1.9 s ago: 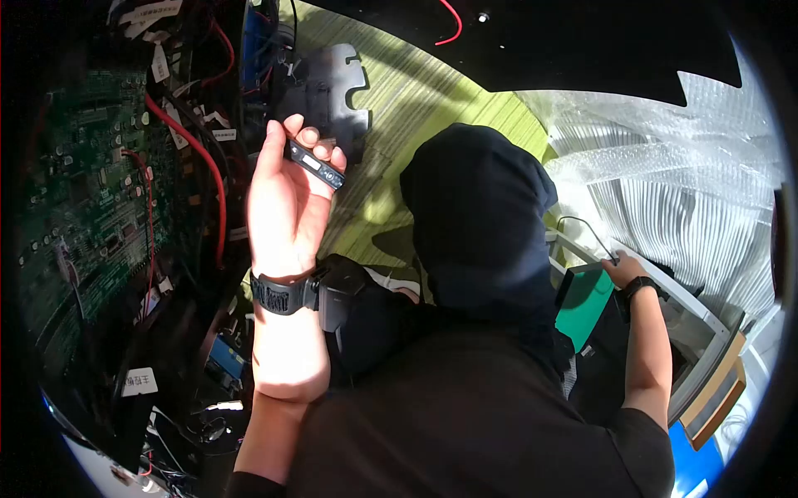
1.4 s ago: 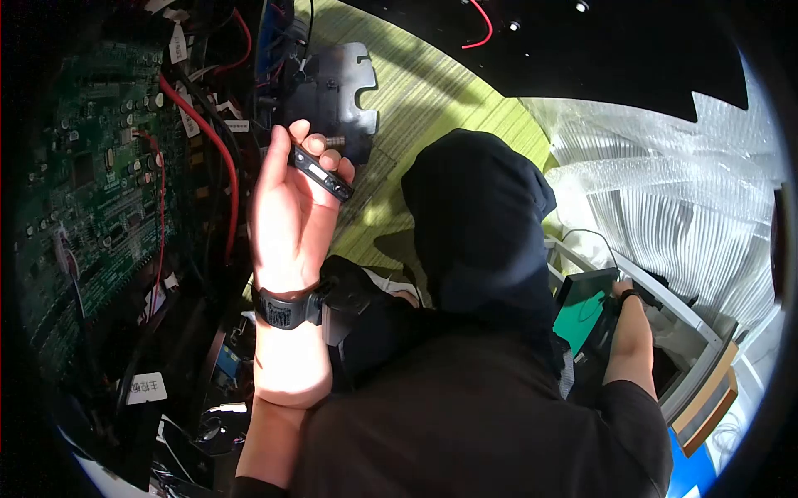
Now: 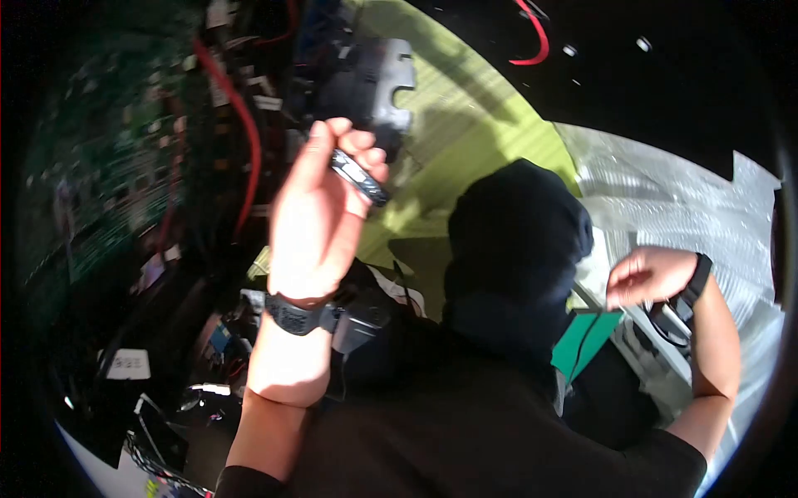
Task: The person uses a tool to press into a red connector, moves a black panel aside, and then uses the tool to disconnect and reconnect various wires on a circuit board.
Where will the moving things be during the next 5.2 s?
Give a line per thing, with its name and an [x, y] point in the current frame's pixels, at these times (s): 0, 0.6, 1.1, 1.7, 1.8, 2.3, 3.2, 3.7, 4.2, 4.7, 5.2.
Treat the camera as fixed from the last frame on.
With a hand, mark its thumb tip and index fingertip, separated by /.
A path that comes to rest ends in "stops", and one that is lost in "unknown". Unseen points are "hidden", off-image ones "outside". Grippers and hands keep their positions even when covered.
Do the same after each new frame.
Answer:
black pen-style tester screwdriver: [353, 173] [382, 183] [376, 197] [355, 211] [362, 215] [362, 217] [324, 155] [307, 99] [265, 52] [259, 50] [262, 56]
green-topped stool with white frame: [581, 336] [566, 338] [565, 337] [588, 325] [590, 322] [574, 334] [549, 433] hidden hidden hidden hidden
left hand: [314, 127]/[343, 128] [356, 135]/[385, 140] [348, 149]/[375, 153] [319, 158]/[353, 152] [325, 160]/[360, 154] [325, 165]/[354, 165] [286, 139]/[324, 107] [311, 158]/[285, 128] [325, 203]/[231, 174] [304, 160]/[242, 147] [312, 161]/[224, 148]
right hand: [611, 300]/[611, 307] [519, 395]/[522, 395] [527, 387]/[543, 391] [594, 391]/[616, 376] [591, 389]/[613, 376] [553, 373]/[571, 374] [346, 161]/[356, 142] [312, 89]/[325, 120] [250, 74]/[256, 67] [227, 76]/[243, 86] [237, 76]/[248, 81]

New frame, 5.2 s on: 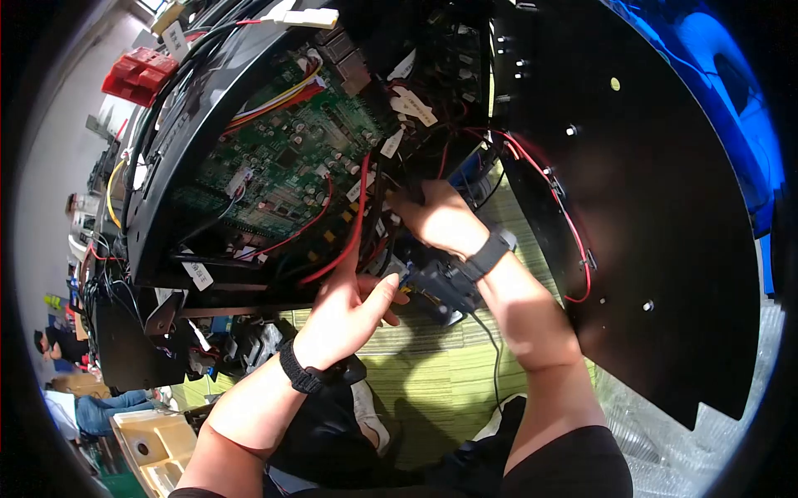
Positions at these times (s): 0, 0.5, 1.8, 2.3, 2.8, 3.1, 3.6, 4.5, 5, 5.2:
black pen-style tester screwdriver: [414, 192] [404, 213] [413, 208] [429, 212] [425, 210] [421, 212] [415, 207] [420, 212] stops
short wire with yellow connector: hidden [400, 264] [413, 315] stops
left hand: [394, 280]/[353, 227] [396, 277]/[404, 289] [403, 319]/[407, 315] stops
right hand: [392, 192]/[396, 200] [393, 238]/[398, 243] [429, 214]/[419, 210] [423, 218]/[429, 199] [422, 217]/[428, 200] [418, 221]/[425, 200] [416, 217]/[425, 202] [420, 220]/[432, 205] stops

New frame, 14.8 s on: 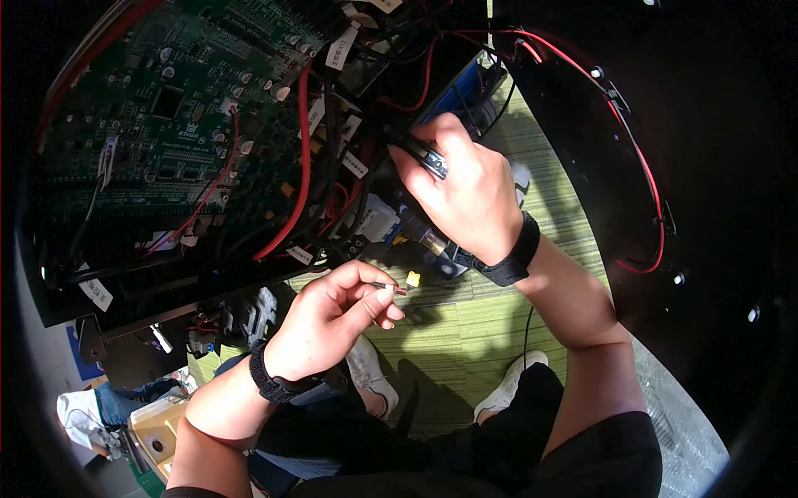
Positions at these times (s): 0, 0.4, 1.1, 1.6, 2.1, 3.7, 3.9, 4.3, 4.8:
black pen-style tester screwdriver: [411, 147] [409, 146] [406, 147] [398, 143] [404, 147] [404, 153] [403, 155] [402, 155] [395, 158]
right hand: [400, 156]/[424, 132] [399, 154]/[425, 134] [396, 154]/[422, 133] [391, 153]/[416, 131] [396, 155]/[422, 135] [395, 161]/[420, 137] [393, 165]/[419, 138] [393, 165]/[418, 142] [387, 166]/[411, 148]

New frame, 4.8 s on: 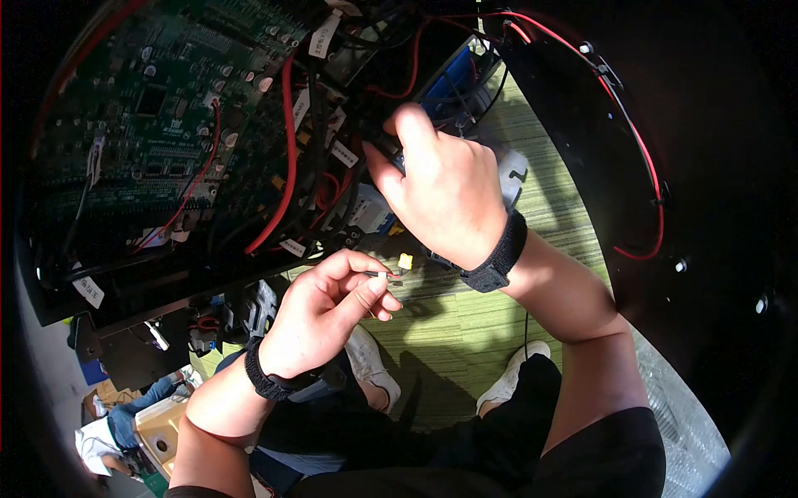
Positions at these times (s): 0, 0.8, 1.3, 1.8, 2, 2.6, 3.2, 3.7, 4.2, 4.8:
black pen-style tester screwdriver: [384, 146] [384, 143] [393, 145] [390, 146] [389, 142] [399, 145] [404, 143] [401, 144] stops
short wire with yellow connector: [394, 271] [392, 273] [395, 270] [398, 271] [398, 274] [387, 274] [388, 283] [381, 284] [385, 279] [387, 277]
left hand: [378, 282]/[386, 276] [376, 283]/[384, 275] [381, 281]/[389, 272] [381, 282]/[390, 273] [380, 283]/[390, 279] [364, 289]/[377, 279] [360, 298]/[374, 284] [366, 293]/[377, 284] [371, 288]/[378, 279] [372, 287]/[381, 280]
right hand: [377, 154]/[400, 135] [376, 150]/[404, 134] [379, 151]/[401, 130] [377, 154]/[399, 129] [379, 153]/[400, 130] [386, 155]/[400, 133] [394, 155]/[405, 130] [388, 157]/[407, 130] [387, 147]/[410, 125] [387, 149]/[407, 126]

